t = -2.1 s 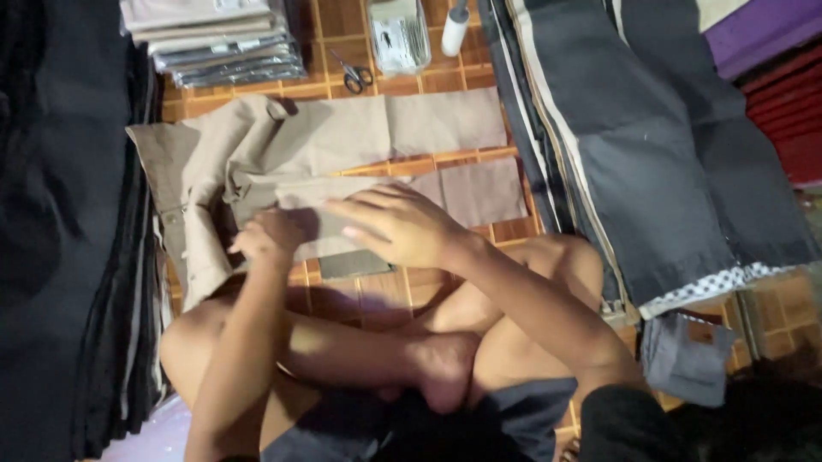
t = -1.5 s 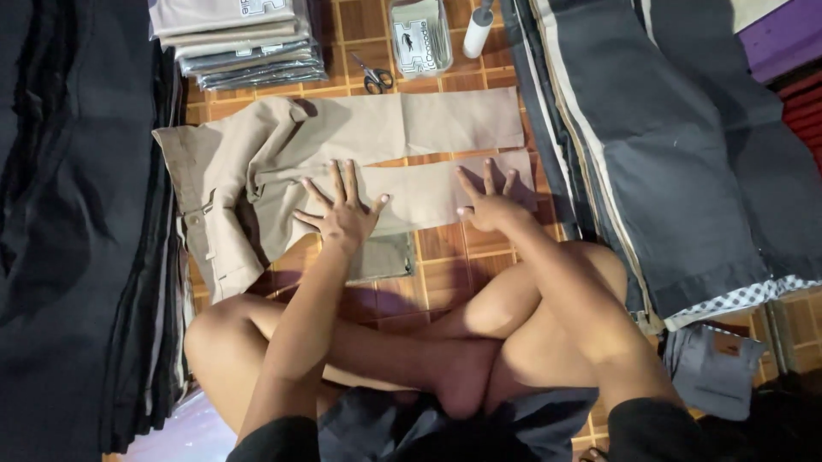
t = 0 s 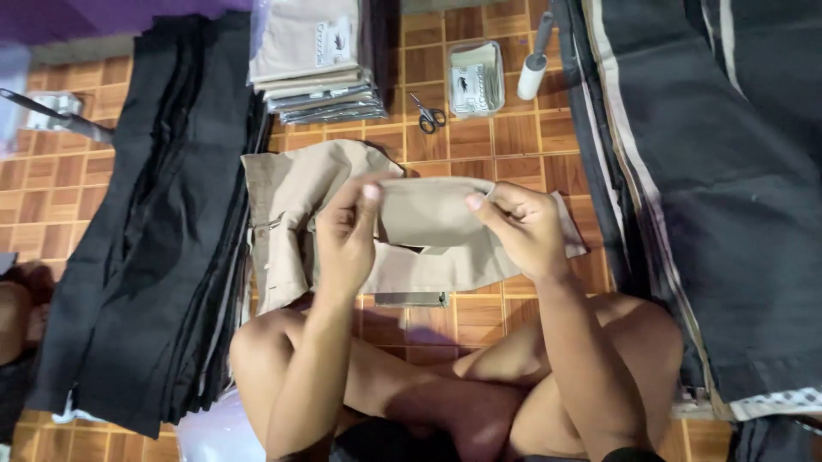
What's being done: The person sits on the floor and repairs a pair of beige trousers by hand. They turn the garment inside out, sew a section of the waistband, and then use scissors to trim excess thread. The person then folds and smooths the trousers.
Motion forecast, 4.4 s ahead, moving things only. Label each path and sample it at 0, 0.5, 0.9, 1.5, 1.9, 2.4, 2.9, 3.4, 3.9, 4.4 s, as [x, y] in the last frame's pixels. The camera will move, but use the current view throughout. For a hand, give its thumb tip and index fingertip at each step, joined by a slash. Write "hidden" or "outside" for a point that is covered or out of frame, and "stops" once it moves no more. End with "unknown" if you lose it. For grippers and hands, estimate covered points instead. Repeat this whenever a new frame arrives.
beige trousers: [379, 225] [381, 212] [373, 216] [366, 223] stops
left hand: [376, 185]/[396, 173] [408, 199]/[423, 214] [416, 215]/[430, 210] [432, 246]/[455, 227] [428, 231]/[423, 241] [394, 222]/[395, 223] [387, 210]/[415, 232] [429, 220]/[395, 169] [424, 263]/[455, 224] [433, 254]/[427, 186]
right hand: [481, 207]/[475, 202] [466, 201]/[460, 180] [505, 197]/[493, 200] [461, 221]/[458, 219] [432, 239]/[435, 236] [452, 222]/[449, 213] [453, 208]/[440, 210] [477, 206]/[469, 173] [498, 199]/[486, 204] [480, 242]/[472, 244]

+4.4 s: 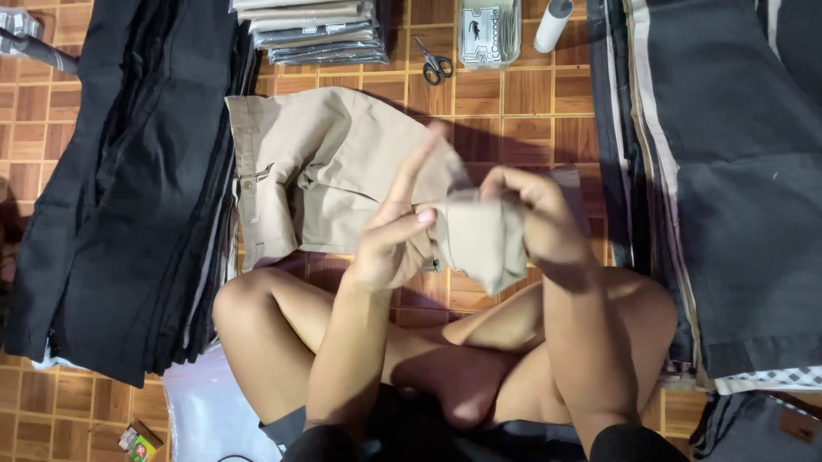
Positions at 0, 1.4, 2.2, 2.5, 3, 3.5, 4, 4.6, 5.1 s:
left hand: [434, 216]/[431, 140] [444, 202]/[352, 135] [431, 205]/[375, 130] [420, 197]/[396, 125] [466, 218]/[461, 176] [462, 211]/[444, 194] [472, 210]/[467, 191] [438, 156]/[439, 163] [390, 137]/[386, 137]
right hand: [485, 205]/[477, 206] [448, 195]/[452, 174] [534, 151]/[519, 151] [493, 148]/[471, 146] [470, 218]/[485, 212] [484, 198]/[480, 157] [469, 206]/[477, 191] [640, 105]/[647, 92] [600, 128]/[608, 96]

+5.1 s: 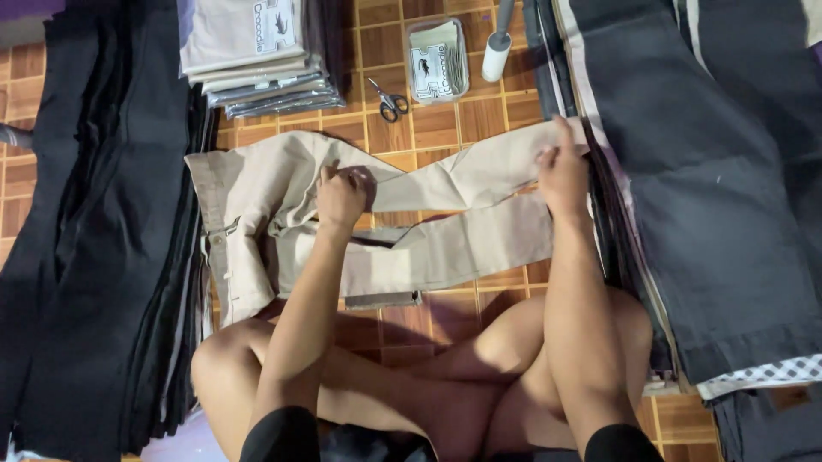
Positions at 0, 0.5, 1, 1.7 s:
beige trousers: [337, 216] [327, 209] [331, 207] [328, 169]
left hand: [356, 175]/[352, 175] [355, 158]/[326, 145] [337, 177]/[298, 164] [372, 182]/[351, 149]
right hand: [553, 150]/[557, 120] [522, 130]/[519, 114] [504, 207]/[503, 208] [471, 198]/[473, 170]

